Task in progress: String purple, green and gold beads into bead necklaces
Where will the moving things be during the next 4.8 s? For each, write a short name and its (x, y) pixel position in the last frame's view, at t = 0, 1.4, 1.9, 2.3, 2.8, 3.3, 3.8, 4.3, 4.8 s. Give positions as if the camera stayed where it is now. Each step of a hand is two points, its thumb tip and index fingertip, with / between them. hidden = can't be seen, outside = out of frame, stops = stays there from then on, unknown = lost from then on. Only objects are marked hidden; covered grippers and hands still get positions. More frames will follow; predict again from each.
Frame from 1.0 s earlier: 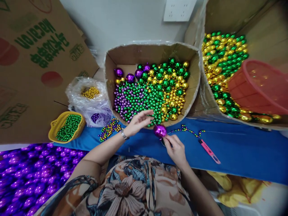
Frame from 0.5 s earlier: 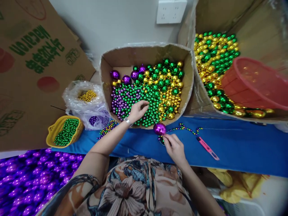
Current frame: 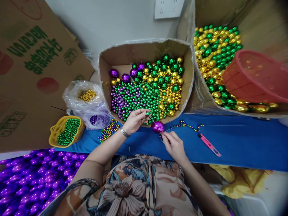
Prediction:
beaded necklace strand: (183, 124) (183, 124) (193, 129) (191, 129) (195, 128) stops
long beading needle: (161, 133) hidden hidden hidden (197, 119) (168, 125) (166, 126) (164, 127) (163, 129)
large purple bead: (158, 127) (165, 141) (163, 137) (161, 134) (159, 131) stops
small green bead: (148, 113) (168, 139) (162, 138) (158, 138) (153, 137) stops
large gold bead: hidden hidden hidden hidden hidden (157, 110) (159, 117) (156, 119) (155, 120)
left hand: (148, 112)/(150, 111) (172, 149)/(176, 139) (182, 143)/(186, 141) (159, 141)/(163, 143) (164, 111)/(168, 106) (159, 111)/(160, 104) (160, 119)/(162, 112) (159, 123)/(156, 110) (158, 124)/(155, 112)
right hand: (164, 137)/(161, 134) (174, 138)/(166, 135) unknown

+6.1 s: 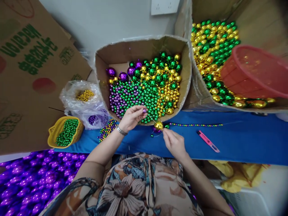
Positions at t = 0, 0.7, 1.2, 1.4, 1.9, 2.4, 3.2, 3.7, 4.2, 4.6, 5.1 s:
long beading needle: (152, 119) (154, 120) (168, 114) (169, 115) (160, 115) (167, 128) hidden hidden hidden hidden hidden
large gold bead: (158, 127) (159, 126) (173, 124) (173, 124) (166, 125) (164, 125) (165, 128) (167, 127) (176, 128) (170, 128) (166, 129)
small purple bead: (144, 111) (148, 112) (170, 118) (170, 118) (163, 119) (161, 119) (161, 123) (165, 122) (175, 122) (168, 123) (164, 124)
large green bead: hidden hidden hidden hidden (156, 104) (158, 113) (157, 116) (164, 116) (176, 116) (167, 117) (162, 117)
small gold bead: hidden hidden hidden hidden hidden hidden hidden hidden hidden (162, 101) (159, 107)
left hand: (144, 110)/(146, 108) (147, 111)/(146, 110) (170, 106)/(173, 103) (174, 105)/(172, 103) (154, 101)/(154, 101) (159, 114)/(158, 107) (159, 120)/(156, 110) (158, 110)/(165, 110) (162, 98)/(165, 101) (163, 101)/(163, 99) (159, 108)/(159, 105)
right hand: (164, 133)/(161, 130) (165, 133)/(162, 130) (176, 132)/(173, 129) (176, 133)/(172, 129) (170, 133)/(167, 130) (168, 132)/(165, 129) (168, 133)/(166, 131) (169, 134)/(171, 128) (177, 136)/(180, 130) (173, 135)/(175, 129) (170, 135)/(171, 129)

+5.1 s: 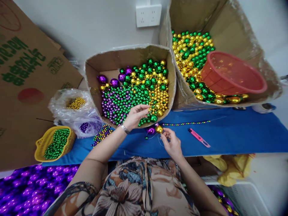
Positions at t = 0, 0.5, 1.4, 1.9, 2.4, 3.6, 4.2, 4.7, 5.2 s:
long beading needle: hidden hidden hidden hidden hidden (156, 126) (151, 126) (154, 129) (148, 118)
large gold bead: (159, 130) (161, 138) (151, 133) (145, 130) stops
large green bead: (154, 119) (158, 133) (163, 140) (153, 138) (144, 136) stops
small gold bead: (150, 109) hidden hidden hidden (149, 139) stops
large purple bead: (115, 83) (115, 83) (115, 83) (115, 83) (115, 83) (130, 115) (134, 118) (146, 124) (156, 126)
left hand: (149, 110)/(149, 108) (156, 130)/(156, 128) (171, 151)/(175, 139) (152, 141)/(151, 142) (126, 94)/(125, 89) (129, 117)/(134, 107) (135, 121)/(138, 110) (147, 131)/(148, 116) (139, 109)/(140, 107)
right hand: (163, 136)/(163, 129) (162, 143)/(163, 137) (175, 141)/(168, 135) (247, 122)/(240, 116) (180, 126)/(175, 124) (163, 132)/(159, 128) (161, 132)/(157, 129) (158, 133)/(154, 132) (163, 134)/(161, 133)

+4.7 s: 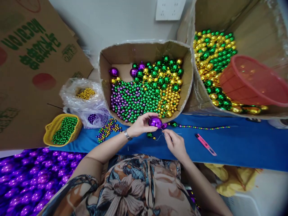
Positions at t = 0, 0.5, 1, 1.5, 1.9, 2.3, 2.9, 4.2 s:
long beading needle: (162, 130) (157, 118) (159, 115) (158, 117) (168, 136) (169, 126) (173, 125) (163, 126)
large purple bead: (155, 123) (164, 127) (167, 125) (167, 126) (166, 131) (168, 136) stops
small green bead: hidden hidden (153, 108) (153, 112) (160, 125) hidden hidden hidden
left hand: (157, 130)/(159, 116) (149, 107)/(149, 105) (153, 106)/(155, 105) (154, 111)/(156, 109) (161, 125)/(160, 123) (170, 125)/(169, 125) (169, 109)/(172, 106) (162, 122)/(157, 112)
right hand: (166, 134)/(162, 132) (171, 136)/(168, 135) (173, 135)/(169, 133) (173, 135)/(169, 133) (169, 137)/(167, 136) (171, 135)/(168, 130) (174, 133)/(169, 129) (166, 135)/(162, 131)

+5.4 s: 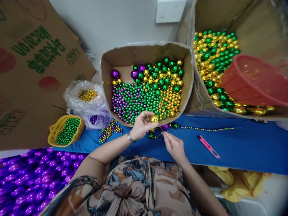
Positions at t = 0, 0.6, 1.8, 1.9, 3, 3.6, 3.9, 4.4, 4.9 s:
long beading needle: (161, 128) (160, 128) (159, 124) (159, 124) (155, 122) (164, 117) (166, 118) (178, 116) (192, 113)
large gold bead: (154, 119) (154, 120) (163, 130) (163, 129) (160, 130) (168, 127) (170, 128) (185, 124) (197, 126)
small purple bead: hidden hidden hidden hidden (151, 112) (165, 121) (167, 122) (183, 118) (194, 118)
large green bead: hidden hidden hidden hidden hidden hidden hidden (172, 147) (207, 172)
left hand: (158, 125)/(153, 115) (158, 126)/(153, 116) (131, 97)/(132, 95) (129, 97)/(131, 94) (151, 113)/(152, 110) (161, 101)/(161, 95) (162, 97)/(163, 91) (173, 152)/(177, 146) (204, 186)/(207, 178)
right hand: (165, 137)/(160, 133) (165, 137)/(160, 133) (166, 137)/(162, 136) (165, 136)/(162, 136) (164, 137)/(160, 135) (169, 134)/(166, 134) (171, 135)/(168, 135) (186, 133)/(180, 132) (200, 137)/(193, 136)

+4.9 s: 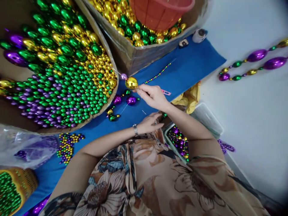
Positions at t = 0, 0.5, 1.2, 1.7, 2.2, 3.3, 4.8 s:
long beading needle: (118, 73) (109, 84) (100, 97) (104, 101) (121, 107) (123, 110) (122, 113)
large gold bead: (131, 83) (123, 101) (114, 102) (117, 103) (116, 106) (117, 109) (117, 112)
small purple bead: (124, 77) (117, 98) (107, 100) (111, 103) (110, 104) (111, 107) (111, 110)
large green bead: hidden hidden (77, 96) (82, 100) (90, 101) (91, 106) (90, 109)
left hand: (165, 126)/(166, 118) (71, 67)/(64, 58) (75, 95)/(78, 86) (90, 103)/(84, 92) (91, 103)/(90, 94) (90, 107)/(91, 100) (91, 109)/(92, 102)
right hand: (138, 92)/(137, 95) (127, 106)/(130, 111) (120, 108)/(118, 109) (124, 107)/(122, 106) (123, 110)/(120, 108) (123, 112)/(122, 112) (125, 116)/(122, 115)

